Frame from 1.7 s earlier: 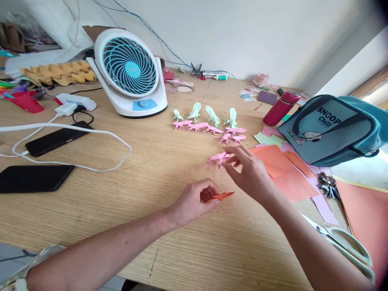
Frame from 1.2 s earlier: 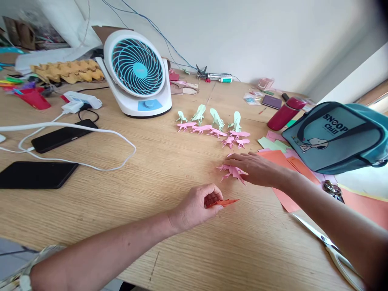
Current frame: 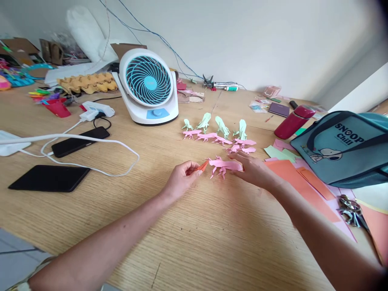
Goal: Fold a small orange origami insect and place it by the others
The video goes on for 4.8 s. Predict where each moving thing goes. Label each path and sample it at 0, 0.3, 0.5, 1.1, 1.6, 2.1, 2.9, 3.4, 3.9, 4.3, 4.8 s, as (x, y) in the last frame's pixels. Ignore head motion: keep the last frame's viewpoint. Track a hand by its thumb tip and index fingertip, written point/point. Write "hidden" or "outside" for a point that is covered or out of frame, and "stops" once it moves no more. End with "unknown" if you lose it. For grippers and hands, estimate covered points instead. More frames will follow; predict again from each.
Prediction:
large pink origami insect: (225, 165) (218, 161) (210, 154) (209, 149) stops
small orange folded paper piece: (203, 167) (204, 170) (203, 171) (211, 189) (224, 225) (230, 223) (234, 225) (236, 223) (236, 223) stops
left hand: (204, 173)/(202, 173) (204, 174)/(202, 175) (203, 175)/(201, 176) (208, 192)/(208, 191) (220, 225)/(221, 225) (225, 225)/(224, 228) (230, 230)/(222, 230) (230, 245)/(234, 238) (230, 247)/(235, 238) (228, 245)/(233, 239) (226, 242)/(237, 237)
right hand: (232, 169)/(227, 157) (222, 164)/(219, 157) (213, 157)/(213, 150) (227, 169)/(223, 162) (232, 228)/(230, 231) (240, 227)/(232, 225) (243, 226)/(241, 227) (242, 220)/(239, 219) (237, 223)/(236, 226) (241, 226)/(238, 227) (244, 221)/(243, 228)

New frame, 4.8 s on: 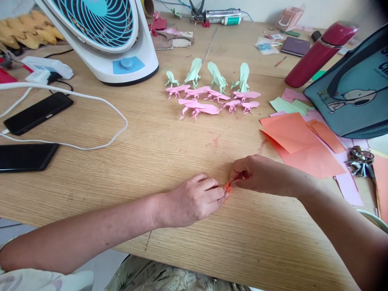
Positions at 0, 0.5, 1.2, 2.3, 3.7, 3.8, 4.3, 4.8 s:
left hand: (218, 203)/(230, 198) (219, 204)/(228, 197) (221, 207)/(227, 200) (221, 206)/(229, 199) (223, 218)/(229, 195) (223, 215)/(228, 196) (221, 219)/(231, 195) (220, 219)/(233, 196)
right hand: (238, 182)/(237, 189) (239, 182)/(237, 187) (237, 183)/(234, 193) (256, 202)/(242, 200) (247, 210)/(232, 193) (245, 210)/(232, 193) (242, 211)/(230, 193) (241, 211)/(232, 192)

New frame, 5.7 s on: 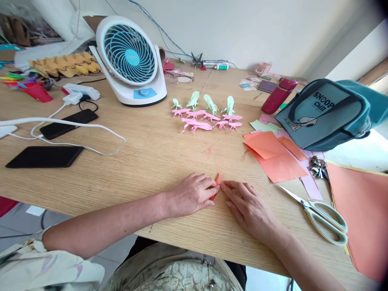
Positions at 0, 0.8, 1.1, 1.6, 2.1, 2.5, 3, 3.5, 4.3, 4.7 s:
left hand: (214, 204)/(220, 189) (210, 197)/(220, 192) (209, 199)/(221, 191) (209, 198)/(221, 191) (208, 198)/(222, 190) (208, 219)/(221, 192) (211, 223)/(220, 192) (225, 242)/(221, 195) (218, 237)/(222, 196) (215, 219)/(215, 200)
right hand: (229, 201)/(221, 186) (226, 207)/(217, 191) (222, 211)/(217, 188) (223, 217)/(217, 194) (223, 216)/(218, 195) (223, 222)/(217, 201) (220, 224)/(213, 205) (228, 217)/(219, 199) (229, 202)/(219, 183) (226, 202)/(216, 189)

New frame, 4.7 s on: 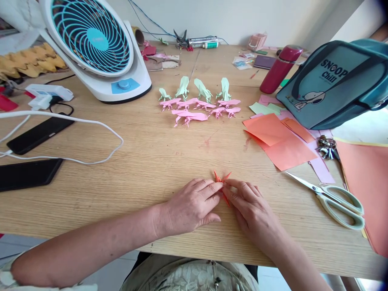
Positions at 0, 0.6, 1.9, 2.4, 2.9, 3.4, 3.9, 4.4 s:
left hand: (222, 222)/(219, 199) (217, 221)/(221, 196) (222, 224)/(225, 192) (220, 218)/(225, 191) (212, 183)/(220, 178) (215, 181)/(212, 177) (215, 178)/(217, 181) (216, 179)/(218, 183)
right hand: (232, 201)/(219, 188) (230, 204)/(219, 189) (233, 201)/(220, 188) (233, 202)/(218, 186) (237, 206)/(217, 180) stops

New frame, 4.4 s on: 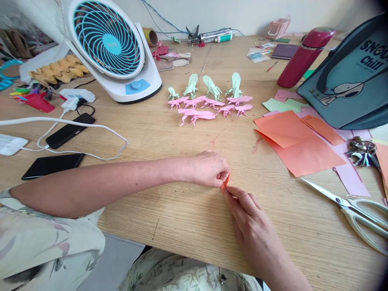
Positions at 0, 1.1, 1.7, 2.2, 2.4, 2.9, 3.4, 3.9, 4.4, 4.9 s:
left hand: (219, 180)/(221, 185) (223, 185)/(222, 188) (223, 185)/(223, 186) (224, 188)/(221, 188) (223, 188)/(220, 189) (216, 194)/(225, 190) (217, 200)/(224, 190) (218, 196)/(222, 193) (220, 211)/(226, 192) (220, 211)/(226, 193)
right hand: (237, 210)/(219, 185) (236, 209)/(217, 187) (236, 208)/(217, 191) (237, 208)/(218, 191) (237, 207)/(217, 192) (236, 208)/(218, 192) (235, 207)/(219, 193) (235, 205)/(217, 194) (232, 207)/(221, 202) (247, 207)/(238, 207)

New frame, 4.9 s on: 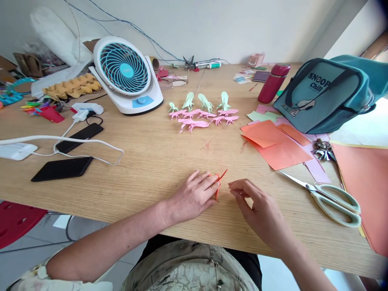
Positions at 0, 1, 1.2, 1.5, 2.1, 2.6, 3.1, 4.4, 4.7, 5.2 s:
small orange folded paper piece: (218, 181) (214, 176) stops
left hand: (215, 200)/(219, 185) (216, 196)/(217, 183) (214, 195)/(218, 182) (213, 192)/(218, 183) (212, 192)/(218, 182) (212, 192)/(218, 180) (211, 192)/(219, 180) (211, 192)/(219, 179) (212, 192)/(219, 179) (214, 197)/(218, 180)
right hand: (235, 192)/(228, 192) (221, 175)/(221, 180) (221, 173)/(222, 178) (221, 172)/(222, 178) (223, 171)/(221, 177) (222, 171)/(224, 177) (221, 172)/(220, 178) (230, 182)/(221, 182) (229, 186)/(222, 184) (231, 190)/(221, 181)

